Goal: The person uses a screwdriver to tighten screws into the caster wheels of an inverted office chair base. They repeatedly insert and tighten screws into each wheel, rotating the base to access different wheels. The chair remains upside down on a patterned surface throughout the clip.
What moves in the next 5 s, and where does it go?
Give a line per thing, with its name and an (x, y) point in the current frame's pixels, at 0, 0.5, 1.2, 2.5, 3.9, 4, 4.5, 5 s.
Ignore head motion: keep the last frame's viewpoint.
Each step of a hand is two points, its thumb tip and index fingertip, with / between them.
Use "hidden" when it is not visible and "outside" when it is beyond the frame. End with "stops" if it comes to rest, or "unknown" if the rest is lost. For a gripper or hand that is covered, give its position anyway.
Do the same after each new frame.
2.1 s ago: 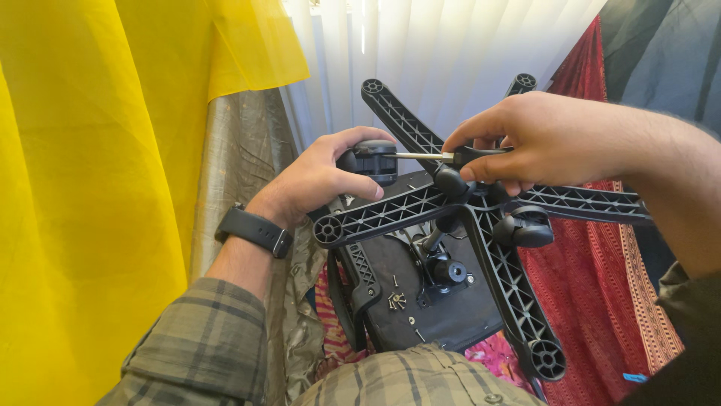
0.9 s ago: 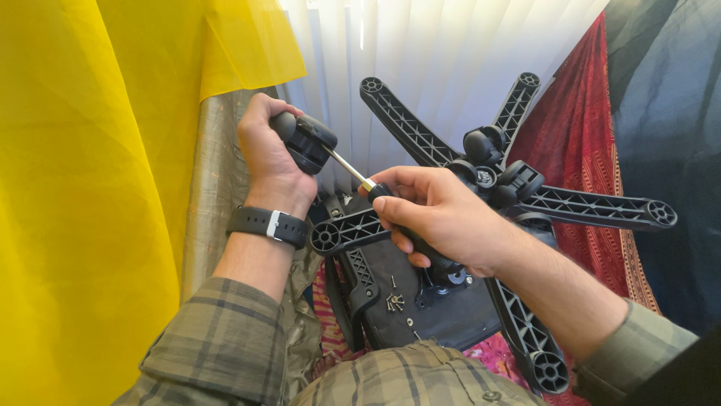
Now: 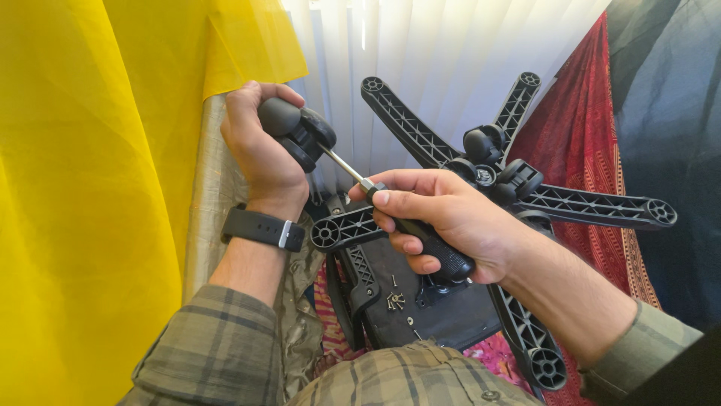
black twin-wheel caster: (299, 133) (296, 130) (305, 149) (305, 136) (320, 150) (320, 150) (315, 147) (326, 146)
black-handled screwdriver: (382, 197) (368, 207) (352, 232) (354, 210) (351, 219) (353, 216) (402, 218) (421, 199)
left hand: (243, 83)/(290, 104) (234, 96)/(286, 93) (251, 123)/(293, 116) (264, 111)/(286, 113) (274, 125)/(294, 120) (277, 131)/(295, 128) (287, 116)/(295, 124) (308, 104)/(311, 116)
right hand: (380, 194)/(353, 196) (360, 209)/(338, 207) (338, 234)/(323, 229) (335, 213)/(325, 216) (327, 225)/(322, 224) (331, 220)/(326, 221) (380, 224)/(378, 233) (400, 201)/(393, 214)

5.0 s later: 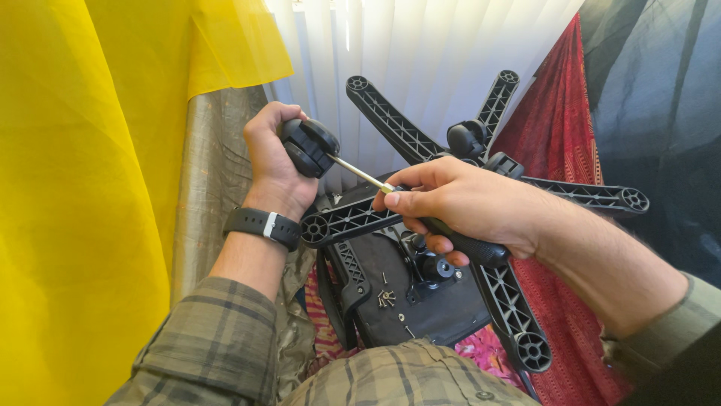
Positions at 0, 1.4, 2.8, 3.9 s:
black twin-wheel caster: (310, 147) (300, 146) (291, 144) (312, 152)
black-handled screwdriver: (403, 197) (379, 197) (387, 202) (375, 206)
left hand: (291, 106)/(295, 118) (269, 111)/(277, 116) (259, 110)/(270, 113) (288, 111)/(302, 121)
right hand: (383, 199)/(377, 213) (362, 197)/(352, 217) (365, 210)/(358, 212) (347, 207)/(345, 224)

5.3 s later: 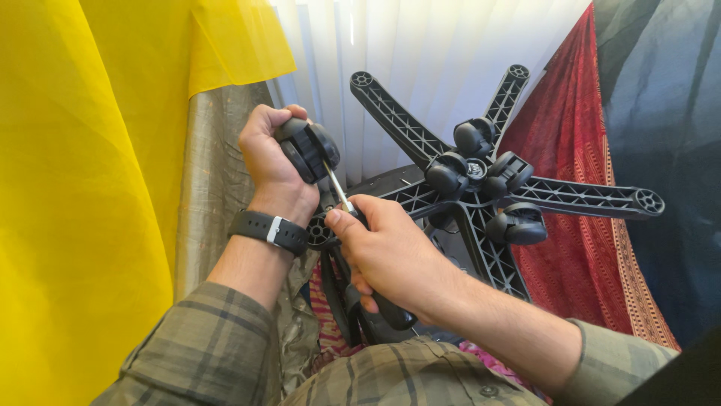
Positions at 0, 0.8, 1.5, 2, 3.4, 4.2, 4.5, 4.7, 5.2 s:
black twin-wheel caster: (308, 148) (327, 130) (340, 126) (332, 127) (342, 124) (313, 143) (317, 137) (318, 138) (318, 148)
black-handled screwdriver: (356, 219) (355, 214) (376, 207) (374, 204) (360, 213) (401, 214) (404, 216) (407, 215) (408, 209)
left hand: (282, 111)/(293, 114) (300, 99)/(305, 106) (331, 72)/(328, 88) (328, 72)/(335, 87) (330, 76)/(333, 90) (293, 105)/(298, 119) (296, 103)/(309, 116) (295, 114)/(314, 119) (297, 120)/(317, 131)
right hand: (329, 214)/(331, 237) (328, 206)/(334, 229) (350, 204)/(349, 217) (351, 203)/(356, 223) (334, 212)/(356, 230) (380, 232)/(381, 235) (384, 230)/(383, 238) (389, 221)/(382, 234) (382, 220)/(376, 218)

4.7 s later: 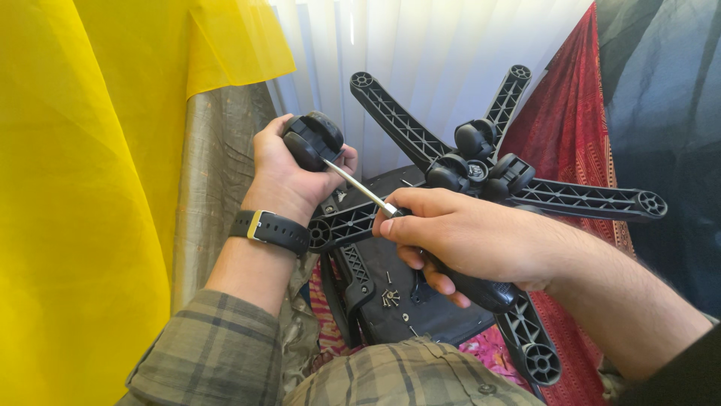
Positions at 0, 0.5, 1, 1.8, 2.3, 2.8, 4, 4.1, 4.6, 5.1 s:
black twin-wheel caster: (313, 140) (313, 150) (314, 159) (306, 140) (299, 157) (320, 138) (311, 142) (310, 143) (326, 152) (318, 130)
black-handled screwdriver: (403, 219) (404, 213) (404, 192) (382, 203) (387, 216) (390, 219) (408, 194) (405, 196) (395, 194) (378, 194)
left hand: (290, 116)/(309, 121) (293, 122)/(312, 133) (311, 113)/(320, 129) (285, 103)/(317, 116) (301, 99)/(314, 126) (294, 82)/(315, 99) (287, 110)/(316, 122) (290, 109)/(320, 118) (321, 110)/(315, 118) (286, 77)/(294, 94)
right hand: (384, 226)/(377, 238) (377, 225)/(371, 222) (390, 206)/(389, 174) (360, 209)/(364, 187) (365, 222)/(371, 201) (363, 213)/(386, 218) (379, 207)/(370, 190) (386, 204)/(366, 203) (357, 206)/(362, 194) (357, 201)/(379, 197)

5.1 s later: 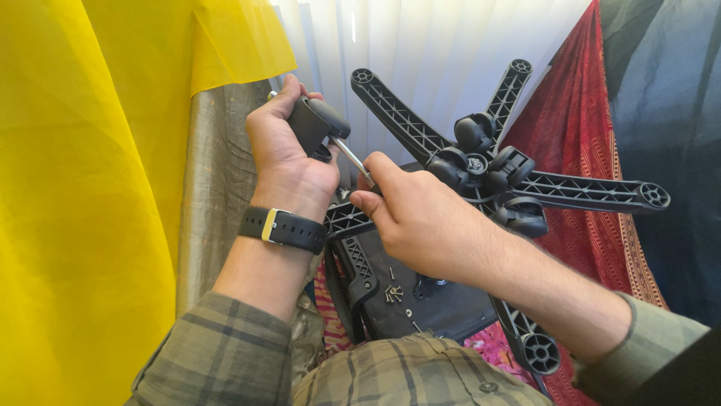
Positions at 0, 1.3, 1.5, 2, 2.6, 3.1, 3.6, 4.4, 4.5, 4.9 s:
black twin-wheel caster: (318, 126) (303, 93) (303, 93) (307, 94) (307, 132) (307, 120) (303, 121) (293, 115) (292, 120) (298, 119)
black-handled screwdriver: (376, 188) (351, 179) (348, 182) (346, 188) (379, 190) (397, 192) (403, 181) (354, 199) (362, 197) (392, 171)
left hand: (286, 74)/(293, 91) (255, 31)/(258, 63) (256, 31)/(260, 60) (256, 30)/(263, 54) (272, 71)/(283, 87) (289, 110)/(309, 94) (281, 102)/(299, 103) (262, 101)/(279, 90) (262, 103)/(282, 93) (262, 97)/(296, 96)
right hand: (356, 195)/(378, 191) (330, 182)/(348, 184) (326, 183)/(343, 184) (324, 191)/(338, 193) (352, 208)/(360, 206) (373, 209)/(373, 212) (370, 194)/(378, 204) (333, 211)/(352, 212) (341, 213)/(351, 213) (358, 185)/(370, 186)

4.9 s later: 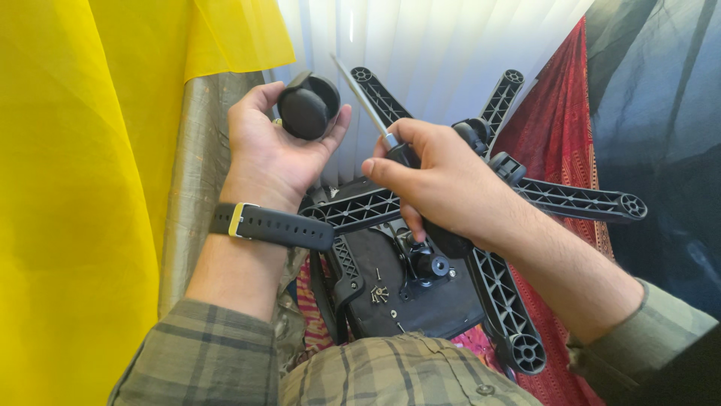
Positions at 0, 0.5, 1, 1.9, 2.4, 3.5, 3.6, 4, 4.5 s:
black twin-wheel caster: (308, 107) (352, 144) (345, 184) (354, 200) (346, 196) (348, 206) (349, 206) (352, 210) (353, 212)
black-handled screwdriver: (401, 156) (398, 156) (384, 190) (395, 214) (386, 201) (390, 203) (387, 204) (391, 216) (393, 224)
left hand: (274, 84)/(306, 86) (317, 136)/(327, 134) (306, 147)/(324, 166) (328, 180)/(346, 203) (335, 187)/(345, 197) (336, 191)/(344, 210) (339, 193)/(344, 206) (337, 194)/(342, 215) (340, 199)/(345, 211)
right hand: (369, 167)/(379, 170) (355, 157)/(370, 141) (362, 157)/(358, 189) (360, 165)/(359, 203) (347, 175)/(346, 198) (360, 193)/(358, 204) (358, 191)/(355, 204) (359, 194)/(355, 213) (361, 198)/(362, 207)

